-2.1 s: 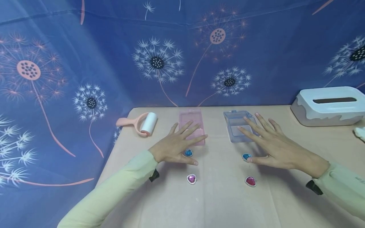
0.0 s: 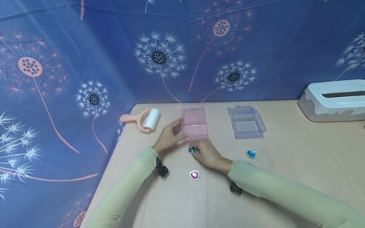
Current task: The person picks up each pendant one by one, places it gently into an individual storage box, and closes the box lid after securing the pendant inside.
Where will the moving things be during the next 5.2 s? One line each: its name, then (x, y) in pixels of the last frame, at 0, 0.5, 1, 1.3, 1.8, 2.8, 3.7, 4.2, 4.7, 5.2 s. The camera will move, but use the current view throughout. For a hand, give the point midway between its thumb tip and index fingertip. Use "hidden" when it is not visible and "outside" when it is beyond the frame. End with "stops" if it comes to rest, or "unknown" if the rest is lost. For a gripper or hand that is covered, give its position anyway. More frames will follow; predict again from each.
blue heart pendant: (192, 149) (193, 151) (194, 131) (191, 124) (188, 126) (187, 132) stops
right hand: (194, 153) (195, 154) (197, 133) (193, 126) (192, 128) (192, 131) (193, 140) (196, 175) (197, 182) (197, 182)

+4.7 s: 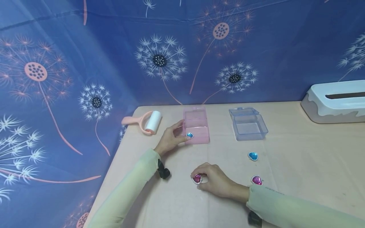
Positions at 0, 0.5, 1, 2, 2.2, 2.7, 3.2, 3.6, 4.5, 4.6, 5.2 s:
magenta heart pendant: (197, 179) (198, 179) (199, 163) (197, 125) (195, 126) (197, 130) (197, 132) (198, 134) stops
left hand: (190, 130) (190, 129) (190, 129) (190, 129) (190, 129) (190, 130) (190, 130) (190, 130) (190, 130) (191, 129) (205, 125)
right hand: (198, 184) (198, 184) (198, 168) (197, 128) (197, 130) (202, 134) (201, 135) (199, 135) (213, 151) (223, 157) (263, 165)

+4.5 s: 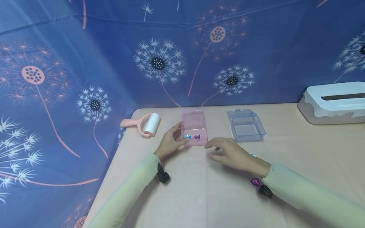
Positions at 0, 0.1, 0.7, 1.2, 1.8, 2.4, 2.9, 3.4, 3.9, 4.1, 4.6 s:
blue heart pendant: (253, 156) (253, 156) (253, 156) (253, 156) (252, 157) (252, 158) (264, 148) (258, 126) (243, 122) (240, 125) (238, 128)
left hand: (189, 132) (189, 131) (203, 126) (245, 126) stops
right hand: (211, 153) (221, 159) (261, 166) (263, 161) (257, 159) (256, 161) (267, 151) (262, 128) (249, 124) (245, 126) (243, 130)

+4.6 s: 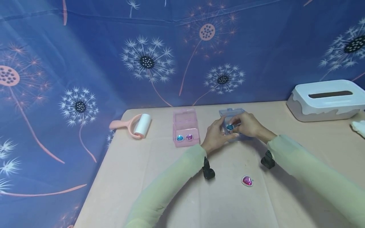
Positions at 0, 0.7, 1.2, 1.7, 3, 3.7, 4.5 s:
magenta heart pendant: (248, 181) (248, 181) (248, 181) (248, 181) (247, 180) (250, 153) (242, 123)
right hand: (235, 129) (235, 128) (250, 131) (257, 162) (252, 183) (255, 156) (248, 125)

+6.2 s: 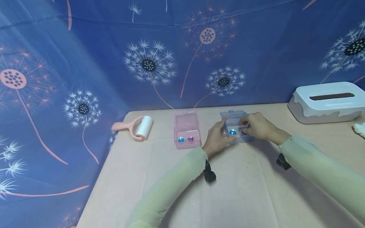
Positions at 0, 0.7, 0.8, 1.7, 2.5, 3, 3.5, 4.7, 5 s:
left hand: (237, 126) (237, 127) (237, 126) (238, 128) (238, 128) (238, 129) (238, 130) (234, 130) (228, 128)
right hand: (246, 127) (257, 106) (256, 106) (253, 100) (254, 110) (252, 123) (251, 127) (251, 122) (250, 111)

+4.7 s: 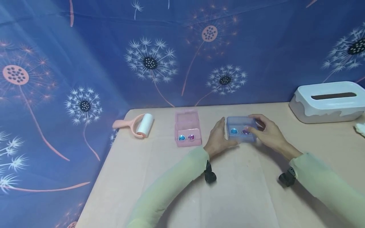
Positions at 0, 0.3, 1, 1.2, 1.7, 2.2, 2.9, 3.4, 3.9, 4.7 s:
left hand: (235, 129) (229, 127) (183, 128) (183, 131) (184, 133) stops
right hand: (253, 121) (251, 110) (201, 107) (200, 111) (201, 113) (200, 108) (197, 110) (195, 120) (195, 128) (194, 133)

